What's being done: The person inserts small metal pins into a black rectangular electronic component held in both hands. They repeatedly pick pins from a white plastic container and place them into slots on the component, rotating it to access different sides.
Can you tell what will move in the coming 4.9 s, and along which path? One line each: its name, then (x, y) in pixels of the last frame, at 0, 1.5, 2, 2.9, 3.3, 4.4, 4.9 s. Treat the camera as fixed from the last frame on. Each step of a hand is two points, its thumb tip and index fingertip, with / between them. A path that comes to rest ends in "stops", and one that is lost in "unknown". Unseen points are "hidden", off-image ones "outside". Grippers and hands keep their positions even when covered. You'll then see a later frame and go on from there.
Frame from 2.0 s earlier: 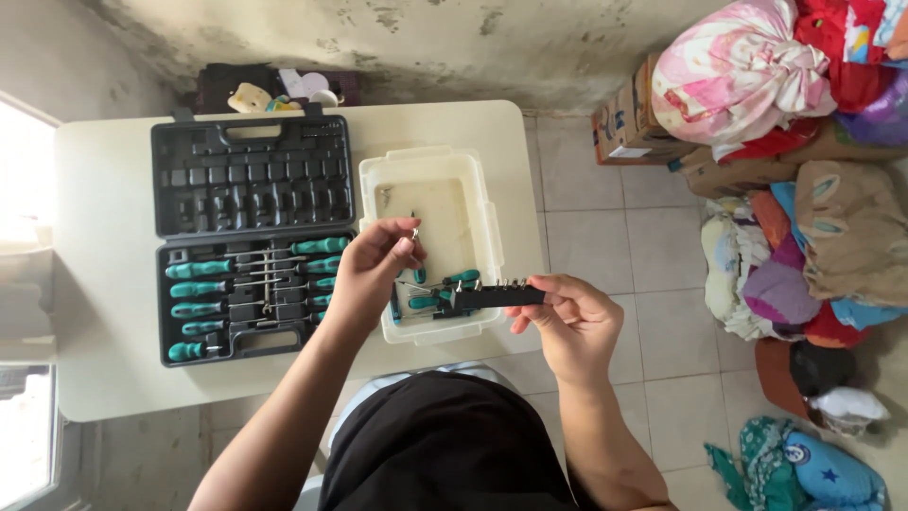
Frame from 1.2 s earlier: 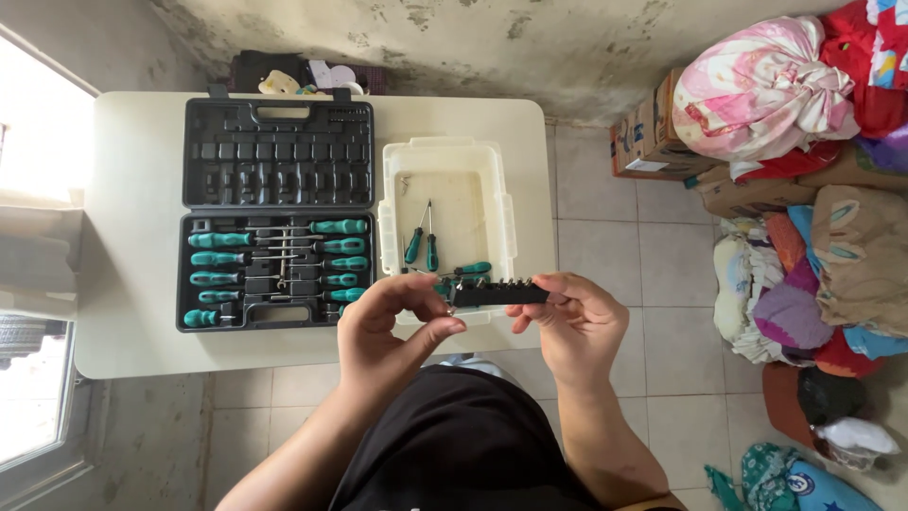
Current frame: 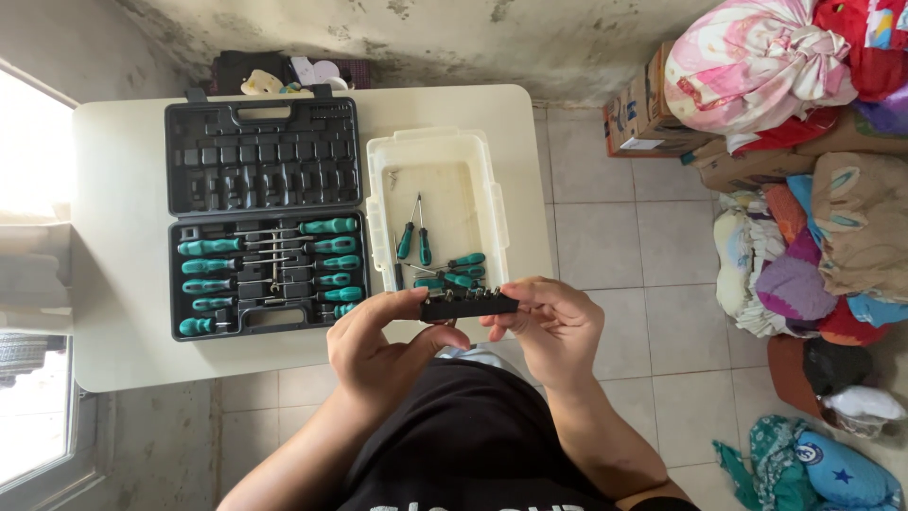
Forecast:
black rectangular bit holder: (470, 307) (467, 292) (487, 268) (489, 269) (486, 278) (477, 286) (463, 298)
small metal bit: (451, 322) hidden (455, 301) (438, 316) (438, 319) (440, 328) (450, 315)
left hand: (458, 336)/(416, 290) (457, 311)/(435, 264) (468, 326)/(455, 281) (439, 304)/(430, 308) (422, 326)/(407, 306) (452, 347)/(424, 306) (460, 336)/(407, 314)
right hand: (497, 315)/(507, 292) (496, 297)/(502, 274) (511, 281)/(524, 257) (517, 280)/(529, 257) (518, 288)/(530, 267) (506, 298)/(518, 277) (490, 315)/(506, 292)

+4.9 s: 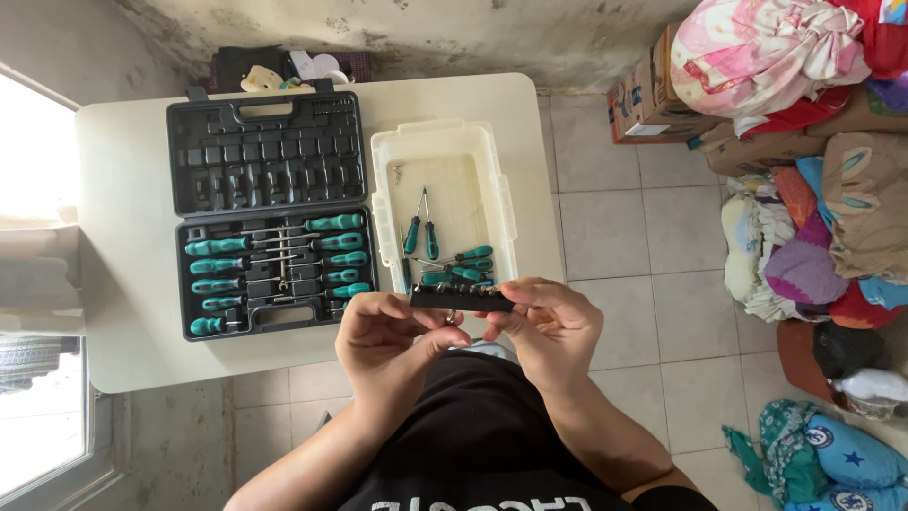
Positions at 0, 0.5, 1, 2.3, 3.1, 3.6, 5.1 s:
black rectangular bit holder: (463, 299) (465, 302) (464, 302) (453, 314) (447, 323) (462, 322) (462, 333)
small metal bit: (450, 317) (451, 319) (451, 318) (437, 332) hidden hidden hidden
left hand: (461, 338)/(407, 316) (459, 340)/(401, 327) (459, 339)/(401, 328) (451, 350)/(389, 329) (449, 347)/(392, 342) (448, 335)/(409, 352) (452, 341)/(441, 306)
right hand: (491, 316)/(506, 292) (494, 322)/(509, 293) (494, 322)/(507, 293) (484, 329)/(491, 298) (477, 332)/(484, 301) (489, 330)/(499, 300) (495, 345)/(505, 319)

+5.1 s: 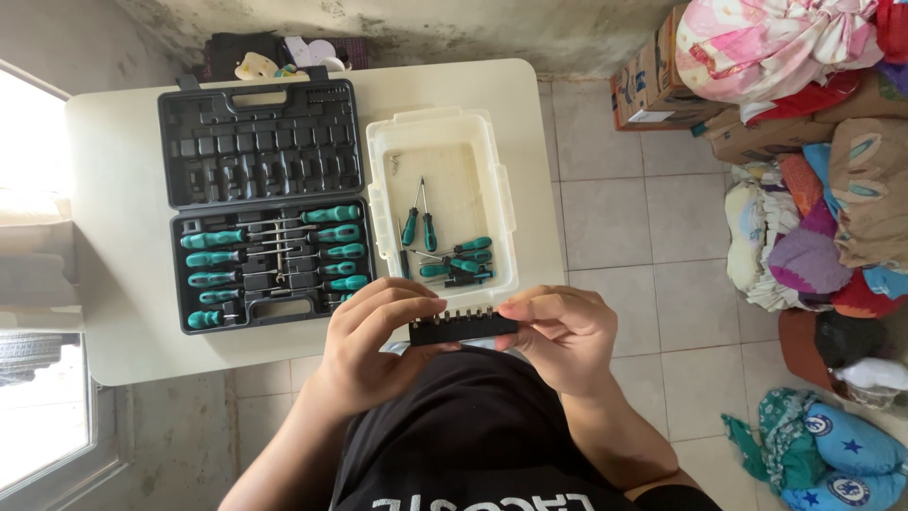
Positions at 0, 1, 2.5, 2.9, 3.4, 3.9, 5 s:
black rectangular bit holder: (463, 328) (453, 323) (448, 317) (445, 316) (447, 312) (448, 304) (443, 294)
left hand: (452, 336)/(441, 301) (454, 337)/(442, 306) (454, 326)/(441, 297) (448, 326)/(441, 295) (451, 321)/(444, 288) (450, 310)/(444, 276) (447, 300)/(436, 266)
right hand: (496, 340)/(506, 314) (481, 329)/(475, 295) (461, 312)/(465, 281) (462, 323)/(459, 288) (468, 318)/(463, 282) (463, 312)/(462, 277) (455, 297)/(467, 259)

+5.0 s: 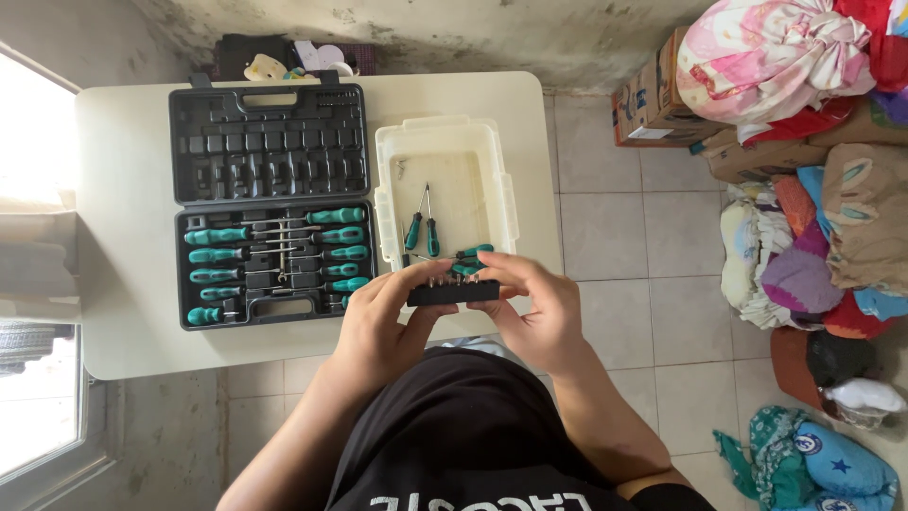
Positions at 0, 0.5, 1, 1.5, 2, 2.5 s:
black rectangular bit holder: (453, 292) (448, 274) (447, 265) (453, 252) (448, 247) (468, 236)
left hand: (456, 299)/(447, 265) (445, 282)/(432, 248) (436, 272)/(431, 253) (427, 258)/(432, 242) (431, 263)/(417, 234) (395, 257)/(398, 222)
right hand: (464, 297)/(478, 259) (461, 282)/(484, 265) (462, 269)/(478, 256) (475, 252)/(478, 241) (474, 248)/(478, 238) (484, 241)/(495, 230)

